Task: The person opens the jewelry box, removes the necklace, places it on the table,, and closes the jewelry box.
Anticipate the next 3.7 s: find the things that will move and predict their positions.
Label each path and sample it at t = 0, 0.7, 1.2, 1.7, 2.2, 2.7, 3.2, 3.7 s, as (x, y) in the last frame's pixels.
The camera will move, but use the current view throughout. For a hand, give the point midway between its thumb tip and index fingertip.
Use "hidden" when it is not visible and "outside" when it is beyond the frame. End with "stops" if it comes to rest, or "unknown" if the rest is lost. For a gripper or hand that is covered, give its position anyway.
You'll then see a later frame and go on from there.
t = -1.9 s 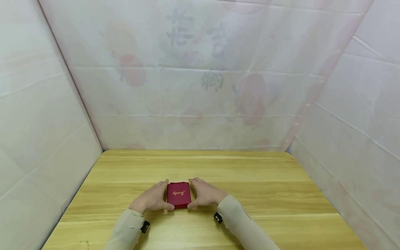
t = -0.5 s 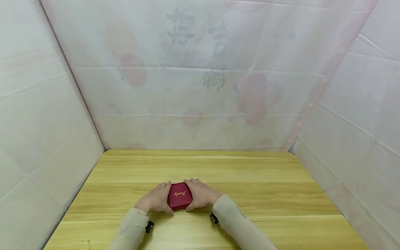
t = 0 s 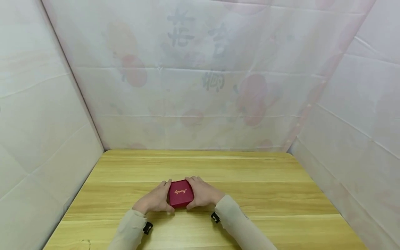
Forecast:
red jewelry box lid with gold lettering: (181, 192) (186, 191) (191, 191) (193, 190) (196, 190) (199, 189) stops
red jewelry box base: (181, 206) (186, 205) (191, 205) (193, 205) (196, 204) hidden hidden hidden
left hand: (179, 196) (184, 194) (188, 193) (191, 192) (193, 192) (196, 191) stops
right hand: (190, 194) (196, 194) (201, 193) (203, 192) (205, 193) (207, 191) stops

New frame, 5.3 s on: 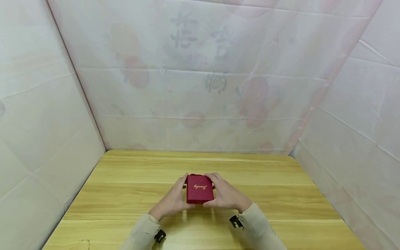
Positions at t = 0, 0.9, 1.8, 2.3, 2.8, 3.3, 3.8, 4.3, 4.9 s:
red jewelry box lid with gold lettering: (200, 187) (200, 186) (201, 186) (201, 188) (204, 188) (206, 188) (209, 187) (212, 187) (216, 188)
red jewelry box base: hidden (195, 202) (195, 202) (195, 204) (189, 195) (190, 193) (192, 193) stops
right hand: (208, 190) (208, 189) (209, 189) (209, 191) (212, 190) (214, 190) (218, 190) (221, 190) (226, 190)

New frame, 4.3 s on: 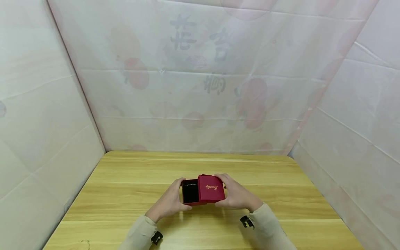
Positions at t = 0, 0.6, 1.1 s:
red jewelry box lid with gold lettering: (211, 187) (215, 188) (220, 188)
right hand: (220, 190) (225, 191) (229, 191)

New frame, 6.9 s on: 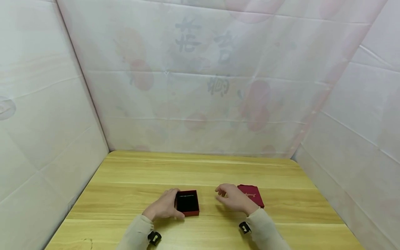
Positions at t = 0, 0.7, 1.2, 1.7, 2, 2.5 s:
right hand: (221, 196) (207, 198) (202, 198) (199, 199) (198, 199) (198, 202)

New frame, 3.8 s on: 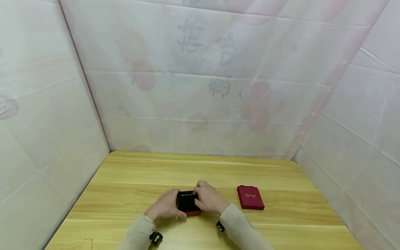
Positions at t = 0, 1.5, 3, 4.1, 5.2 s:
right hand: (199, 199) (197, 197) (197, 195) (199, 191) (200, 190)

